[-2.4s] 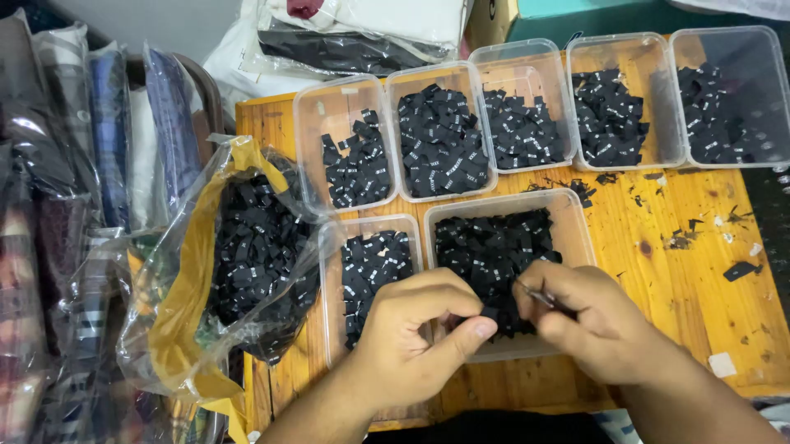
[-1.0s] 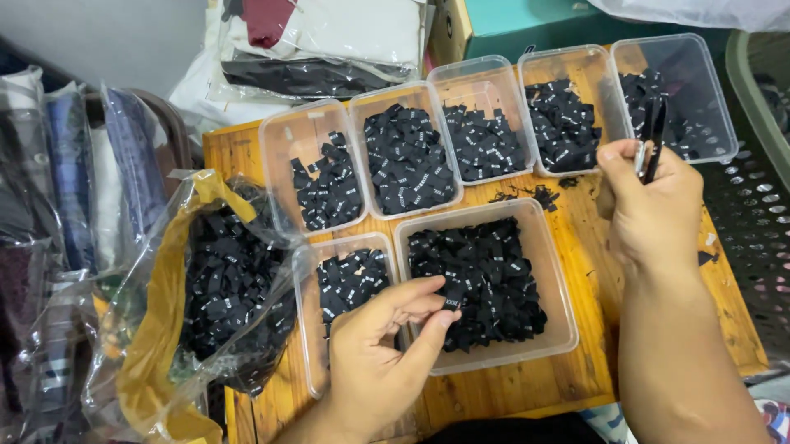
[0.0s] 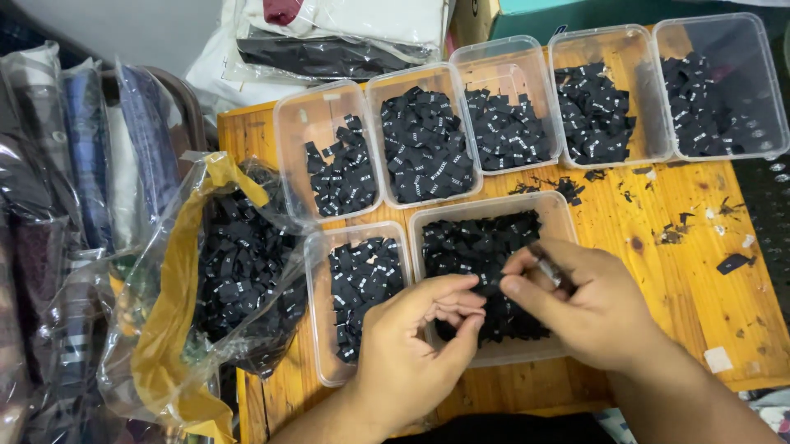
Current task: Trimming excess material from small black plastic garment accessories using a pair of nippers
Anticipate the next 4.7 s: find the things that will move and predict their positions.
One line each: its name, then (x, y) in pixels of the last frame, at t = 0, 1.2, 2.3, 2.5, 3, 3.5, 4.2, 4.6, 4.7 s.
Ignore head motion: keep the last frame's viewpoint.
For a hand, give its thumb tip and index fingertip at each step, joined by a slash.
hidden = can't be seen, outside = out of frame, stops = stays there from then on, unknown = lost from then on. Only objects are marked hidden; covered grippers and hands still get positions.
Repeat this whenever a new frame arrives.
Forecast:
black metal thread nippers: (551, 270) (489, 307) (491, 306) (489, 306) (506, 273) (546, 287) (530, 295) (509, 297) (500, 300)
small black size label: (486, 287) (454, 299) (454, 300) (455, 300) (451, 296) (501, 297) (490, 318) (440, 291) (438, 291)
left hand: (477, 316)/(475, 281) (453, 305)/(454, 294) (453, 310)/(453, 304) (455, 311)/(455, 305) (444, 304)/(449, 293) (470, 344)/(486, 278) (478, 314)/(482, 313) (449, 297)/(437, 286) (447, 297)/(440, 279)
right hand: (509, 283)/(511, 283) (491, 325)/(484, 325) (492, 323)/(485, 326) (491, 321)/(490, 325) (518, 285)/(518, 311) (506, 308)/(507, 300) (496, 325)/(494, 306) (512, 317)/(507, 329) (505, 321)/(504, 336)

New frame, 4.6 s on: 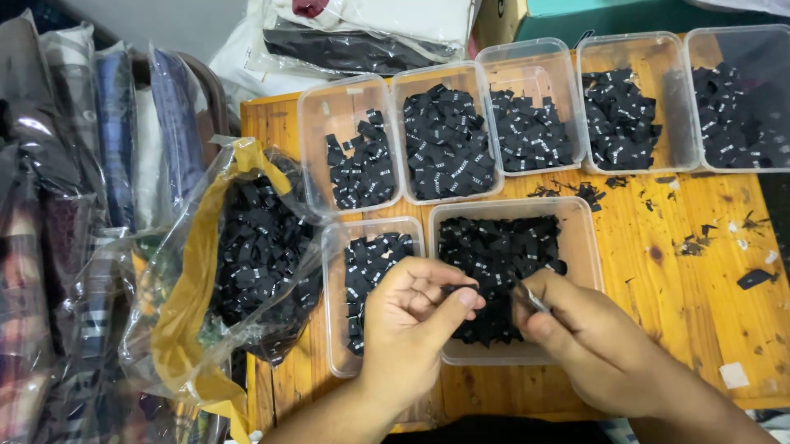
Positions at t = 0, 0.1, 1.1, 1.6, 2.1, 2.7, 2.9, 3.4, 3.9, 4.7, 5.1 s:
black metal thread nippers: (531, 297) (521, 300) (501, 309) (500, 312) (497, 310) (496, 310) (496, 311) (497, 310) (547, 292) (548, 283) (538, 268)
small black size label: (462, 287) (460, 287) (472, 299) (471, 302) (471, 302) (470, 300) (470, 299) (470, 296) (480, 298) (488, 306) (480, 290)
left hand: (471, 294)/(459, 283) (469, 294)/(463, 275) (466, 304)/(452, 286) (470, 305)/(452, 289) (470, 308)/(452, 292) (471, 309)/(451, 290) (471, 308)/(451, 292) (470, 307)/(450, 290) (475, 304)/(463, 284) (459, 298)/(480, 271) (461, 305)/(462, 254)
right hand: (535, 317)/(527, 329) (527, 321)/(523, 336) (505, 329)/(503, 331) (505, 331)/(491, 329) (503, 329)/(498, 333) (502, 330)/(500, 335) (502, 331)/(496, 334) (502, 330)/(500, 335) (528, 309)/(519, 300) (513, 292)/(515, 296) (499, 298)/(512, 289)

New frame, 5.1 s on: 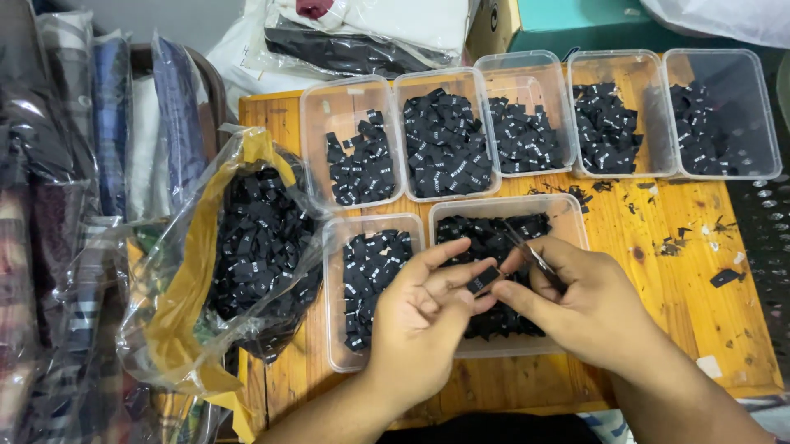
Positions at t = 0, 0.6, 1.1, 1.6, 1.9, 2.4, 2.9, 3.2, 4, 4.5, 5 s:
black metal thread nippers: (538, 260) (538, 245) (527, 157) (603, 200) (589, 219) (577, 229) (578, 254) (567, 329) (575, 283) (553, 262) (544, 266)
small black size label: (484, 280) (494, 270) (494, 163) hidden hidden hidden hidden hidden hidden hidden hidden
small black size label: hidden hidden hidden hidden hidden (479, 247) (502, 260) (499, 280) (486, 265) (487, 268) (479, 260)
left hand: (469, 293)/(469, 245) (479, 301)/(463, 236) (438, 278)/(443, 259) (444, 285)/(468, 253) (449, 276)/(464, 246) (477, 259)/(487, 228) (506, 272)/(498, 250) (482, 285)/(490, 252) (491, 280)/(484, 246) (492, 279)/(486, 251) (484, 277)/(473, 259)
right hand: (501, 289)/(512, 281) (502, 273)/(505, 274) (490, 165)/(513, 173) (584, 199)/(571, 196) (566, 216)/(556, 214) (554, 228)/(541, 229) (527, 265)/(532, 258) (539, 290)/(526, 279) (527, 282)/(522, 270) (511, 283)/(509, 276) (496, 276)/(500, 275)

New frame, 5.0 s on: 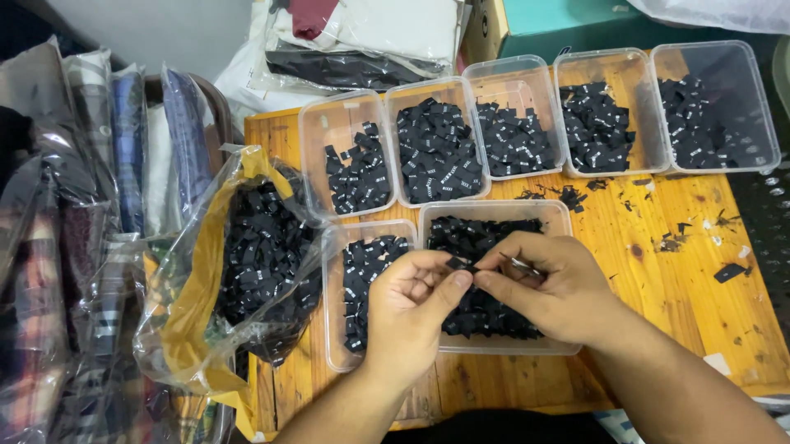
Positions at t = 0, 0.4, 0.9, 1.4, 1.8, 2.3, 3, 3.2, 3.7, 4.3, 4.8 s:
black metal thread nippers: (525, 268) (504, 258) (484, 262) (482, 283) (479, 284) (479, 284) (485, 286) stops
small black size label: (462, 264) (453, 269) (457, 267) (456, 279) stops
left hand: (465, 279)/(454, 262) (454, 278)/(451, 269) (455, 275)/(453, 268) (454, 279)/(452, 276) (455, 284)/(453, 281) (455, 280)/(452, 279) (457, 282)/(457, 280) (457, 284)/(455, 281) stops
right hand: (479, 279)/(484, 278) (518, 263)/(493, 273) (503, 273)/(484, 283) (489, 296)/(497, 305) (489, 300)/(492, 303) (491, 298)/(487, 300) (491, 301)/(483, 298) (491, 300)/(482, 299) (487, 301)/(486, 301) stops

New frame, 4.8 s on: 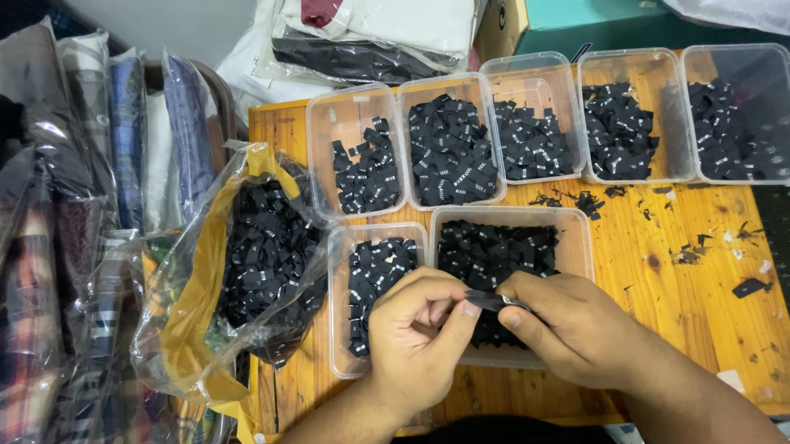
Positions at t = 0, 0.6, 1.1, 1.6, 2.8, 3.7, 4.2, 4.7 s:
black metal thread nippers: (501, 302) (504, 298) (502, 300) (526, 268) (587, 253) (553, 285) (549, 301) (542, 305)
small black size label: (473, 297) (474, 295) (474, 297) (481, 288) hidden hidden (481, 284) (488, 286)
left hand: (471, 298)/(470, 301) (471, 300)/(471, 303) (472, 300)/(469, 303) (477, 295)/(485, 285) (454, 313)/(480, 288) (469, 316)/(465, 308) (486, 303)/(494, 288) (480, 303)/(483, 285)
right hand: (506, 317)/(506, 316) (511, 313)/(504, 310) (506, 315)/(507, 314) (529, 285)/(518, 292) (557, 278)/(554, 279) (516, 295)/(517, 296) (507, 301)/(504, 287) (498, 312)/(495, 302)

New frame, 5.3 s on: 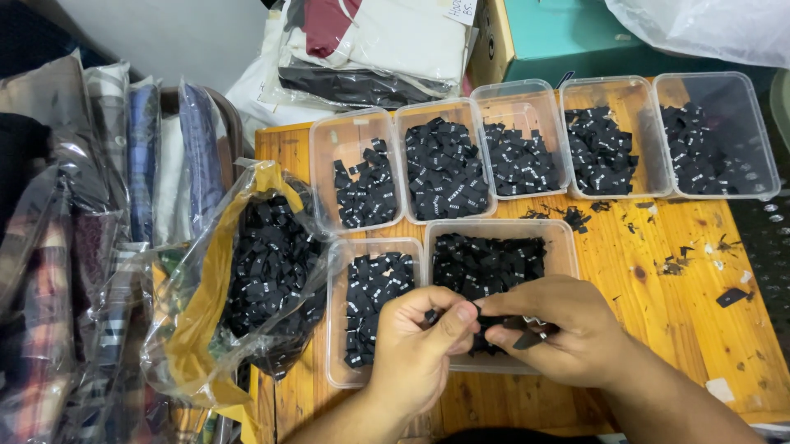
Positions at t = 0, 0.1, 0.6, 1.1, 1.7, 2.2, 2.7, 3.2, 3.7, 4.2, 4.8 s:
black metal thread nippers: (533, 332) (534, 333) (545, 301) (528, 300) (528, 289) (525, 294) (491, 282) (483, 301) stops
small black size label: (473, 306) (464, 295) (462, 302) (479, 316) (475, 304) (480, 306) (463, 291) (461, 297) stops
small black size label: (431, 316) (430, 316) (419, 325) (421, 325) (425, 326) (428, 330) (415, 321) stops
left hand: (470, 309)/(470, 312) (471, 312)/(466, 303) (481, 313)/(454, 286) (488, 319)/(471, 278) (469, 306)/(467, 306) (481, 312)/(479, 298) (460, 299)/(464, 290) (461, 302)/(461, 297) stops
right hand: (492, 334)/(485, 310) (490, 335)/(482, 313) (500, 311)/(491, 291) (488, 319)/(492, 315) (488, 308)/(489, 300) (491, 309)/(495, 308) (511, 298)/(491, 312) (491, 316)/(488, 323) (490, 318)/(490, 326) (490, 317)/(489, 322) (490, 318)/(498, 325)

